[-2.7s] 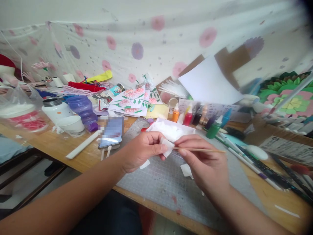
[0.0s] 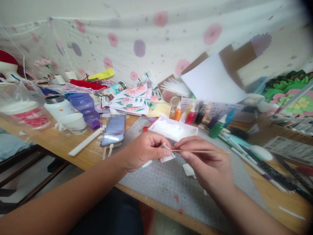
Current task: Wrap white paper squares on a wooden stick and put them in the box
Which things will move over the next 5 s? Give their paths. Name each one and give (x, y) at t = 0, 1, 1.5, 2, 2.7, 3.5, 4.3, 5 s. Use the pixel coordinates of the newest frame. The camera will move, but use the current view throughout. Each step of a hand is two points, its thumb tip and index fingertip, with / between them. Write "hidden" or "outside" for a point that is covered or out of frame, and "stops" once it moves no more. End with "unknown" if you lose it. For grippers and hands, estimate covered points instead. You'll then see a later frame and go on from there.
thin wooden stick: (201, 151) (199, 151) (199, 151) (199, 151) (197, 151) (197, 144) (203, 142) (203, 149)
white paper square: (167, 154) (166, 155) (165, 156) (165, 155) (166, 152) (172, 144) (171, 139) (167, 146)
left hand: (174, 154)/(170, 155) (172, 149)/(169, 156) (172, 150)/(169, 157) (172, 148)/(169, 157) (171, 146)/(169, 152) (174, 148)/(170, 148) (178, 144)/(176, 141) (174, 147)/(169, 152)
right hand: (181, 153)/(180, 153) (179, 153)/(178, 153) (178, 155)/(178, 154) (179, 153)/(177, 153) (178, 153)/(175, 155) (180, 146)/(180, 148) (184, 144)/(186, 146) (183, 151)/(183, 149)

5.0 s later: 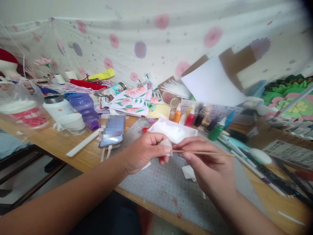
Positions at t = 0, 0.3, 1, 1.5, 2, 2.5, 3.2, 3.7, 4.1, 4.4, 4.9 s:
white paper square: (167, 148) (166, 148) (170, 149) (168, 147) (165, 146) (166, 149) (164, 152) (164, 153) (164, 154) (164, 154) (164, 146)
right hand: (183, 154)/(182, 153) (181, 155)/(180, 153) (182, 150)/(181, 149) (184, 152)/(184, 149) (183, 154)/(181, 153) (183, 154)/(181, 154) (182, 156)/(181, 155) (181, 158)/(179, 158) (180, 159)/(179, 159) (182, 157)/(180, 157) (180, 152)/(178, 152)

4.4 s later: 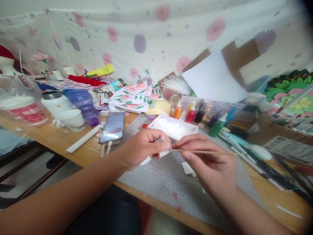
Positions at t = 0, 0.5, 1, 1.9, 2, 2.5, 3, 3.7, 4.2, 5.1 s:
thin wooden stick: (204, 152) (200, 148) (202, 149) (207, 151) (206, 151) (203, 152) (204, 151) (200, 150) (201, 148) (201, 143)
white paper square: (164, 149) (164, 141) (166, 147) (166, 150) (167, 151) (166, 152) (167, 152) (166, 149) (167, 145) (174, 135)
left hand: (171, 146)/(169, 151) (172, 146)/(170, 147) (171, 147)/(168, 151) (171, 147)/(170, 151) (172, 148)/(169, 151) (172, 149)/(169, 151) (172, 149)/(169, 153) (170, 144)/(168, 149) (171, 142)/(169, 143) (169, 140)/(168, 147)
right hand: (182, 152)/(180, 151) (180, 147)/(178, 147) (182, 148)/(181, 148) (185, 150)/(184, 147) (184, 151)/(183, 148) (181, 152)/(180, 150) (181, 151)/(179, 150) (179, 151)/(177, 151) (181, 148)/(178, 149) (183, 141)/(180, 141)

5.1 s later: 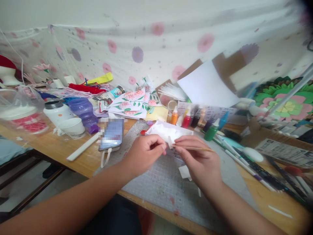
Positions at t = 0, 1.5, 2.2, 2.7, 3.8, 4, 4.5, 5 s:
thin wooden stick: (194, 148) (209, 131) (211, 150) (222, 140) (208, 177) (206, 178) (202, 171) (201, 164)
layered white paper squares: (144, 167) (144, 167) (144, 163) (151, 155) (162, 164) (163, 162) (167, 162) (171, 164)
left hand: (165, 146)/(164, 153) (156, 134)/(159, 127) (141, 165)/(144, 158) (153, 157)/(148, 159) (166, 159)/(163, 165) (167, 155)/(164, 164) (170, 155)/(167, 164) (170, 159)/(166, 156)
right hand: (178, 146)/(175, 147) (196, 128)/(195, 131) (194, 154)/(196, 157) (205, 148)/(207, 151) (186, 170)/(180, 165) (184, 174)/(177, 171) (183, 169)/(178, 167) (184, 165)/(179, 166)

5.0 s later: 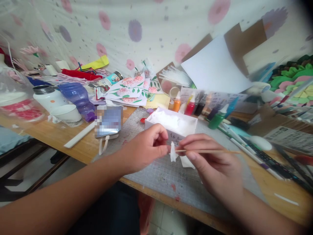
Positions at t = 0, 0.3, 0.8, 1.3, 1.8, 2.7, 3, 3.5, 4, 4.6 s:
thin wooden stick: (208, 151) (209, 148) (209, 149) (214, 149) (213, 149) (212, 158) (217, 156) (214, 150) (221, 143) (223, 134)
layered white paper squares: (173, 152) (174, 150) (173, 150) (176, 152) (176, 153) (175, 155) (177, 154) (178, 153) (176, 145) (168, 140)
left hand: (171, 147)/(167, 144) (173, 145)/(173, 149) (176, 149)/(170, 147) (177, 151)/(171, 150) (176, 152)/(171, 151) (174, 146)/(173, 154) (175, 144)/(173, 152) (176, 145)/(174, 154) (169, 137)/(168, 147) (164, 133)/(162, 142)
right hand: (187, 153)/(182, 154) (188, 150)/(185, 151) (189, 151)/(187, 152) (192, 149)/(189, 146) (192, 149)/(188, 148) (189, 154)/(184, 153) (191, 153)/(188, 152) (191, 150)/(186, 149) (198, 141)/(196, 143) (204, 134)/(205, 135)

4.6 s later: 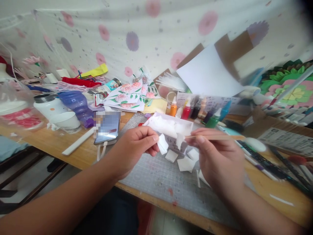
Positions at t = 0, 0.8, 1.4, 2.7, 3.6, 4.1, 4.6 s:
thin wooden stick: (213, 137) (204, 148) (213, 136) (210, 133) (210, 136) (210, 138) (209, 148)
layered white paper squares: (163, 145) (172, 148) (169, 147) (162, 146) (159, 141) (164, 143) (175, 148)
left hand: (159, 138)/(157, 147) (176, 145)/(169, 144) (169, 143)/(165, 146) (168, 143)/(167, 141) (164, 142)/(162, 138) (164, 140)/(164, 141) (169, 147)/(172, 149)
right hand: (197, 138)/(197, 138) (187, 149)/(185, 150) (195, 137)/(195, 137) (194, 136)/(194, 138) (193, 139)/(195, 140) (193, 141)/(193, 142) (188, 149)/(185, 148)

